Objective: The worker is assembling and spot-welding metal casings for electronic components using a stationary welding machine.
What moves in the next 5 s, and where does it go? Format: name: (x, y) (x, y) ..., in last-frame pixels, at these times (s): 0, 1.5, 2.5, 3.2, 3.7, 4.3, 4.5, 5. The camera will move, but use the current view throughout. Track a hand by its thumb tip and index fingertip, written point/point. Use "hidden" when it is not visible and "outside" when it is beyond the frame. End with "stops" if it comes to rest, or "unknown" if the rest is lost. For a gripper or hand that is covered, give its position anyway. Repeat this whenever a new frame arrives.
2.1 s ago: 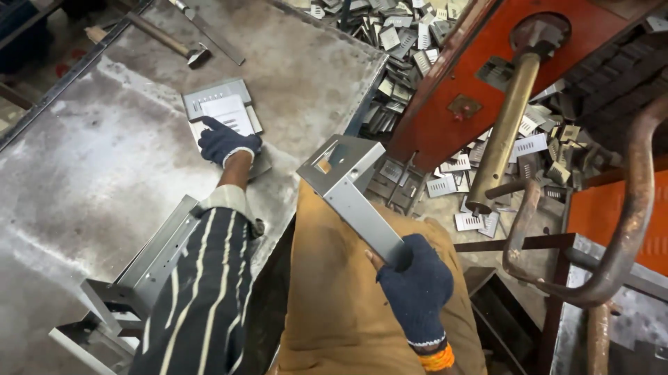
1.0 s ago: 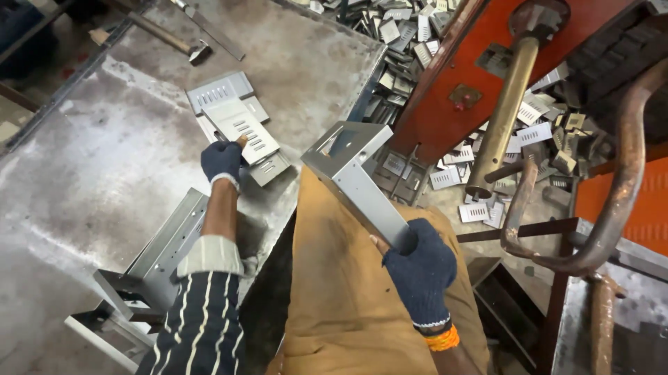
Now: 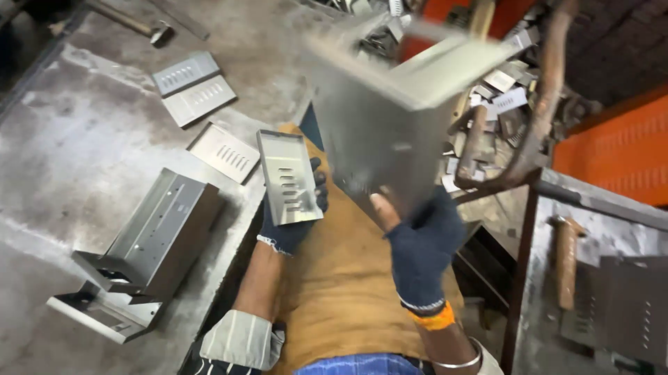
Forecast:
grey sheet-metal casing: (388, 120) (530, 190) (550, 145) (549, 140) (545, 170) (553, 161) (552, 160) (547, 143)
small louvered metal plate: (289, 177) (426, 201) (453, 135) (447, 145) (489, 235) (498, 221) (503, 224) hidden
left hand: (282, 167)/(312, 162) (418, 173)/(437, 186) (476, 184)/(435, 131) (455, 184)/(446, 149) (447, 190)/(460, 158) (463, 180)/(475, 170) (464, 185)/(474, 175) (470, 197)/(476, 170)
right hand: (379, 197)/(410, 199) (508, 236)/(523, 210) (514, 194)/(516, 179) (530, 186)/(545, 161) (584, 206)/(562, 186) (567, 189)/(581, 161) (568, 191)/(583, 161) (572, 170)/(574, 138)

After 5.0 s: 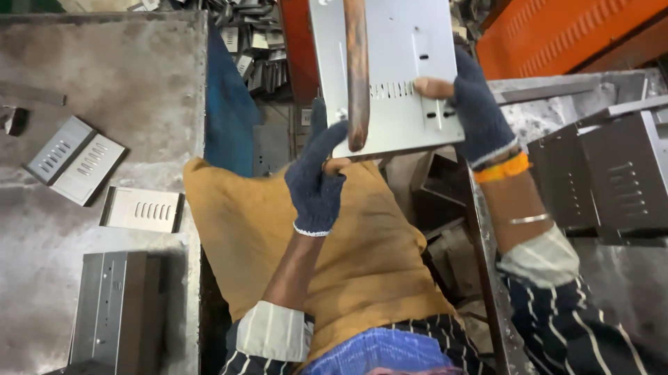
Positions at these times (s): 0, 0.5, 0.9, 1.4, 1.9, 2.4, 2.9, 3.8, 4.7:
grey sheet-metal casing: (388, 73) (374, 71) (370, 68) (332, 73) (342, 68) (367, 172) (423, 126) (425, 152) (269, 122)
small louvered metal plate: hidden hidden hidden hidden (333, 161) (330, 159) (334, 144) (327, 168) (370, 131)
left hand: (343, 159)/(336, 130) (359, 167)/(340, 138) (333, 174)/(311, 136) (283, 166)/(272, 144) (289, 156)/(274, 136) (340, 150)/(316, 106) (347, 166)/(328, 96) (256, 159)/(300, 116) (337, 124)/(313, 127)
right hand: (421, 91)/(420, 54) (413, 85)/(408, 53) (404, 102)/(399, 69) (371, 102)/(376, 64) (394, 96)/(389, 74) (373, 120)/(384, 141) (378, 119)/(400, 135) (377, 134)/(402, 152) (349, 166)/(371, 101)

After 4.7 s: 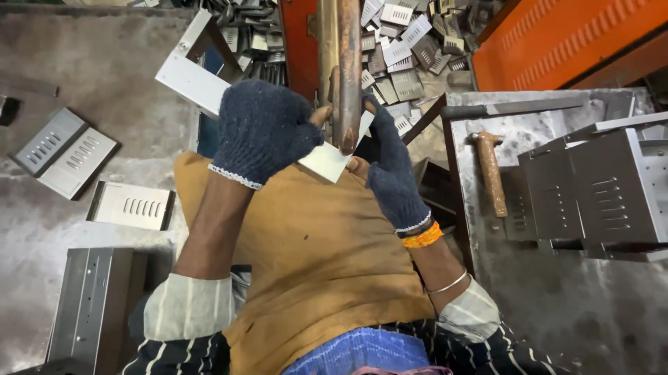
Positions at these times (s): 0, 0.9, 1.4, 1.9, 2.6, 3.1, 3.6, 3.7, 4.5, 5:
grey sheet-metal casing: (261, 117) (276, 116) (358, 224) outside (616, 189) stops
grey sheet-metal casing: (94, 309) (94, 309) (94, 309) (94, 309) (94, 309) (57, 346) (5, 372) outside (129, 171) (472, 101)
small louvered metal plate: (130, 205) (130, 205) (130, 205) (130, 205) (130, 205) (130, 205) (130, 205) (130, 205) (155, 213) (204, 193)
left hand: (329, 121)/(306, 124) (330, 120)/(316, 115) (412, 215)/(392, 223) (631, 223)/(649, 214) (454, 193)/(470, 179) (150, 265)/(111, 256) (95, 338)/(53, 318) (99, 327)/(68, 301) (175, 224)/(169, 218) (113, 173)/(111, 149)
right hand: (340, 164)/(364, 100) (399, 144)/(387, 115) (443, 146)/(419, 167) outside (505, 175)/(502, 185) (207, 258)/(212, 250) (102, 332)/(54, 312) (123, 296)/(77, 282) (220, 208)/(241, 182) (383, 141)/(394, 113)

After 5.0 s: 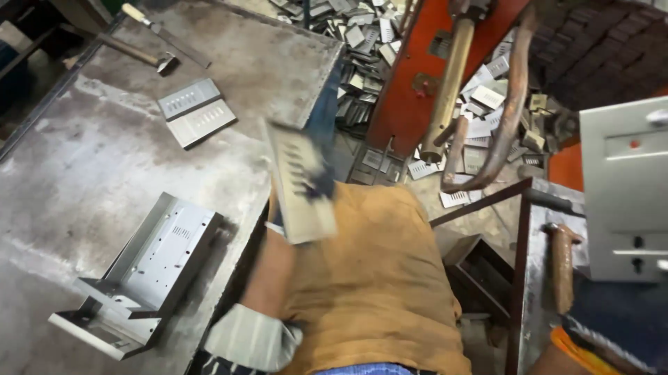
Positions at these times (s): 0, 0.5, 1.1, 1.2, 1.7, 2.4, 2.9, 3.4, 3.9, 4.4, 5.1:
grey sheet-metal casing: (626, 187) (533, 190) (528, 198) (535, 200) (542, 196) (575, 159) (573, 151) (563, 140) (558, 136) (553, 140) (550, 143)
small louvered metal plate: (300, 182) (370, 199) (411, 220) (412, 218) (411, 216) (421, 163) (413, 146) (412, 142) (415, 135) (415, 139) (415, 145)
left hand: (256, 139)/(260, 121) (367, 187)/(404, 195) (403, 180)/(427, 187) (406, 178)/(431, 184) (410, 181)/(425, 185) (462, 203)/(416, 150) (455, 194)/(413, 143) (454, 183)/(411, 141) (455, 176)/(416, 140) (455, 175)/(414, 142) (455, 181)/(424, 144)
right hand: (501, 195)/(513, 176) (510, 230)/(505, 206) (488, 244)/(496, 223) (491, 244)/(498, 221) (495, 248)/(505, 230) (509, 195)/(504, 181) (506, 184)/(498, 172) (512, 171)/(498, 158) (507, 167)/(498, 154) (509, 167)/(495, 151) (490, 183)/(493, 168)

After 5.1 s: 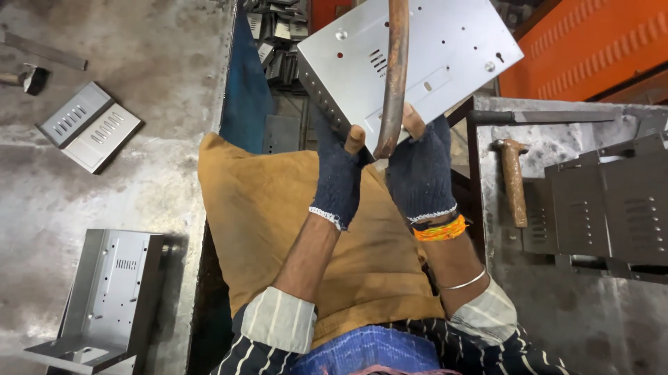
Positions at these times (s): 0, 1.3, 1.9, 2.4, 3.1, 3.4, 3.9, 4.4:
grey sheet-metal casing: (407, 65) (441, 125) (439, 89) (452, 93) (440, 71) (427, 59) (424, 61) (381, 76)
small louvered metal plate: (324, 99) (385, 208) (402, 176) (411, 181) (418, 167) hidden hidden hidden
left hand: (359, 131)/(331, 96) (245, 138)/(262, 107) (354, 143)/(373, 111) (358, 143)/(372, 126) (364, 155)/(368, 127) (391, 157)/(372, 119) (376, 164)/(358, 125) (332, 169)/(313, 130)
right hand: (403, 120)/(402, 102) (466, 157)/(450, 136) (468, 117)/(455, 109) (467, 121)/(464, 109) (468, 102)/(460, 89) (463, 77)/(453, 61) (458, 85)/(451, 72) (418, 92)/(415, 67)

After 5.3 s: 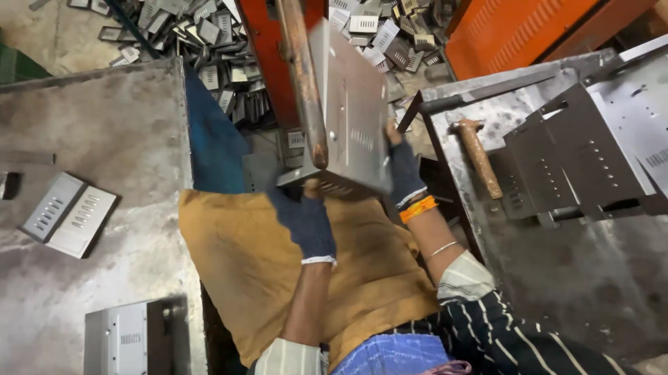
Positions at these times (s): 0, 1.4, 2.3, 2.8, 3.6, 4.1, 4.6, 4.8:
grey sheet-metal casing: (344, 120) (395, 203) (410, 168) (405, 168) (383, 211) (411, 133) (413, 126) (418, 123)
small louvered metal plate: (332, 185) (394, 206) (408, 158) (403, 160) (368, 227) (326, 158) (330, 157) (333, 157)
rusty hammer: (477, 154) (482, 197) (516, 251) (497, 256) (492, 158) stops
left hand: (310, 178)/(286, 170) (391, 185)/(393, 189) (415, 174)/(404, 157) (408, 174)/(397, 157) (340, 219)/(344, 225) (345, 177)/(311, 121) (347, 177)/(316, 114) (348, 178)/(318, 116)
right hand: (388, 123)/(367, 123) (464, 196)/(462, 196) (496, 239)/(487, 246) (470, 243)/(462, 245) (405, 159)/(394, 159) (362, 131)/(388, 148) (361, 134)/(390, 150) (362, 138)/(389, 152)

